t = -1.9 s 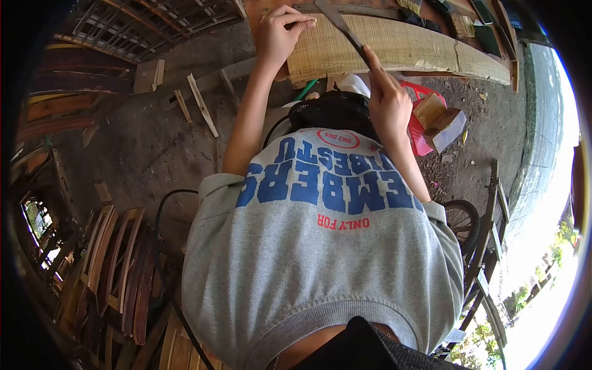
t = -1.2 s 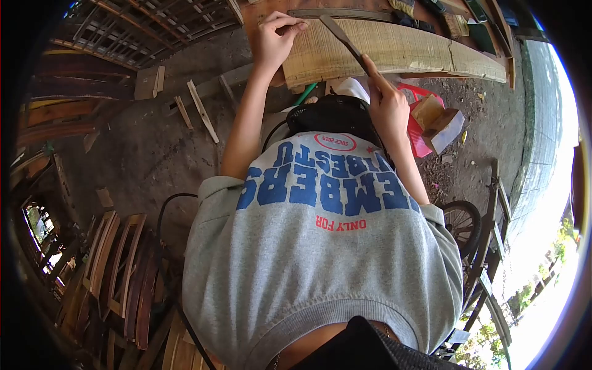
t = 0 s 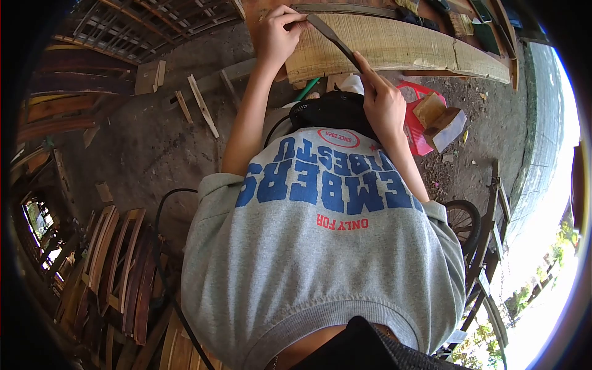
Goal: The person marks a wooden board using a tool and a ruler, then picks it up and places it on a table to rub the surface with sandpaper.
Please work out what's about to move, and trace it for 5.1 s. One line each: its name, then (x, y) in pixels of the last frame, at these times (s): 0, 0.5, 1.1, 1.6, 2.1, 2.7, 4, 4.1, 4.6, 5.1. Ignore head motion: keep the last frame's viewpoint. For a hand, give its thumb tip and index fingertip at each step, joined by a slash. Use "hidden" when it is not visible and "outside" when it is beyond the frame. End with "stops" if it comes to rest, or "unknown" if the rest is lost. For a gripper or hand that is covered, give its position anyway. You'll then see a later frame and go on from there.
flat metal blade tool: (340, 44) (348, 38) (342, 43) (342, 43) (349, 40) (353, 43) (340, 42) (348, 37) (352, 33) (338, 38)
right hand: (362, 79)/(356, 52) (368, 76)/(362, 49) (369, 80)/(363, 53) (367, 81)/(361, 55) (368, 79)/(362, 54) (373, 80)/(370, 57) (367, 80)/(359, 53) (368, 78)/(363, 52) (372, 74)/(368, 48) (366, 76)/(357, 52)

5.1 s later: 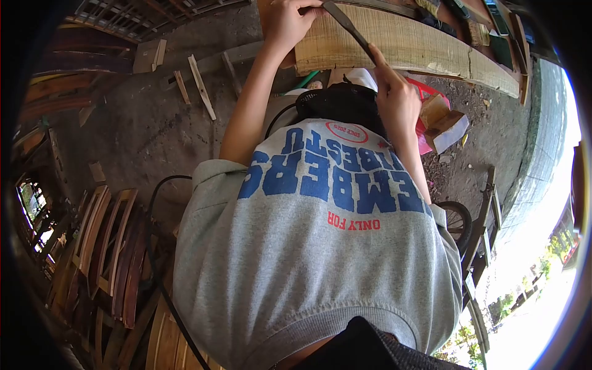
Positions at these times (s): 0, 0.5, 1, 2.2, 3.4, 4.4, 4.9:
flat metal blade tool: (354, 31) (356, 33) (376, 36) (375, 36) (359, 30) (357, 33) (379, 37)
right hand: (379, 73)/(373, 48) (379, 73)/(373, 48) (392, 76)/(391, 52) (390, 75)/(389, 52) (382, 72)/(378, 47) (382, 73)/(376, 46) (394, 77)/(394, 53)

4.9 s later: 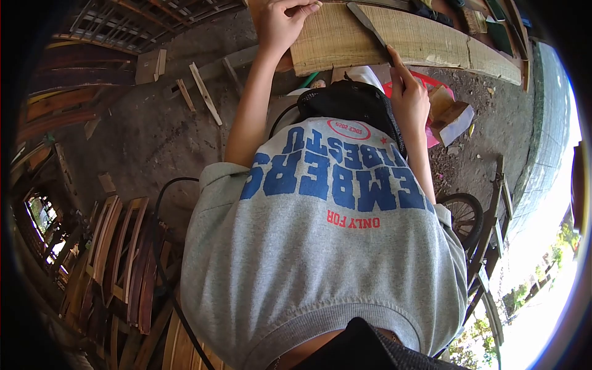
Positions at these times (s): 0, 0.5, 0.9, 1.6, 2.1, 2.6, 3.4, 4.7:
flat metal blade tool: (374, 33) (375, 34) (374, 26) (350, 26) (361, 25) (361, 28) (380, 40) (347, 27)
right hand: (392, 73)/(390, 48) (392, 73)/(390, 48) (389, 67)/(386, 40) (375, 68)/(368, 40) (373, 70)/(368, 42) (376, 68)/(375, 40) (394, 80)/(394, 56) (374, 64)/(366, 38)

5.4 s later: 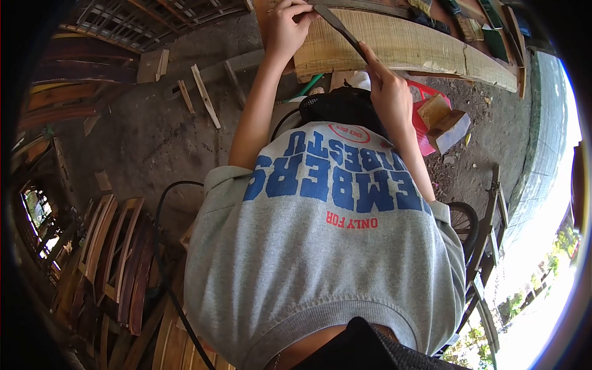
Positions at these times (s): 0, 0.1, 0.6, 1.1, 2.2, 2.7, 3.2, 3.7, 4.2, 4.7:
flat metal blade tool: (346, 33) (353, 29) (361, 26) (355, 25) (374, 38) (373, 38) (350, 33) (353, 30) (367, 25) (354, 27)
right hand: (371, 72)/(363, 46) (376, 66)/(369, 39) (378, 70)/(375, 41) (375, 70)/(369, 44) (390, 79)/(387, 54) (388, 74)/(387, 51) (370, 72)/(366, 46) (372, 69)/(368, 42) (384, 64)/(380, 37) (376, 68)/(369, 42)

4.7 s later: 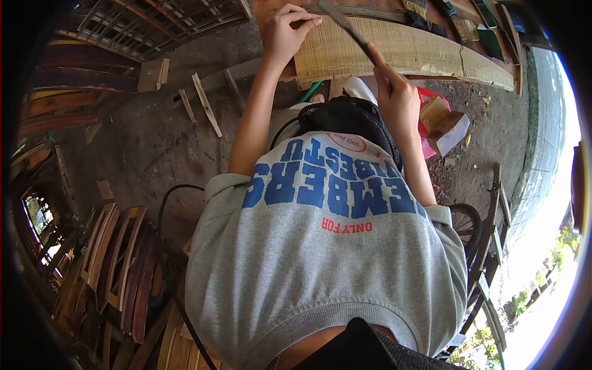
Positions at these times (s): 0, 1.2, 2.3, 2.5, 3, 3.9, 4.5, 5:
flat metal blade tool: (353, 33) (368, 40) (362, 34) (357, 38) (359, 32) (357, 38) (354, 41) (373, 42)
right hand: (376, 73)/(369, 48) (386, 75)/(383, 53) (384, 76)/(379, 49) (381, 78)/(375, 52) (380, 77)/(372, 52) (382, 76)/(375, 48) (379, 79)/(370, 54) (392, 79)/(387, 54)

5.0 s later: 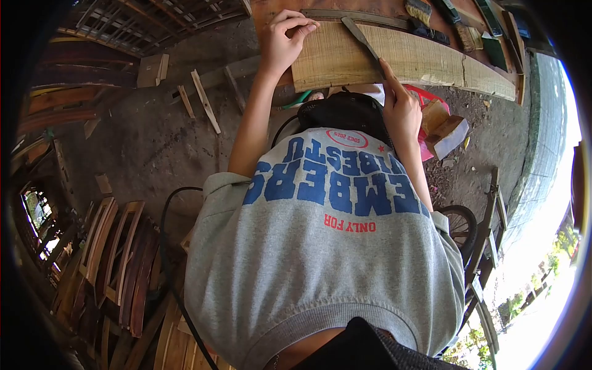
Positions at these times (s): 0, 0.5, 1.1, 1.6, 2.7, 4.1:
flat metal blade tool: (367, 47) (365, 37) (343, 47) (344, 49) (360, 44) (345, 45)
right hand: (386, 86)/(382, 60) (385, 84)/(381, 56) (370, 86)/(362, 59) (373, 89)/(366, 62) (381, 81)/(375, 57) (374, 86)/(368, 59)

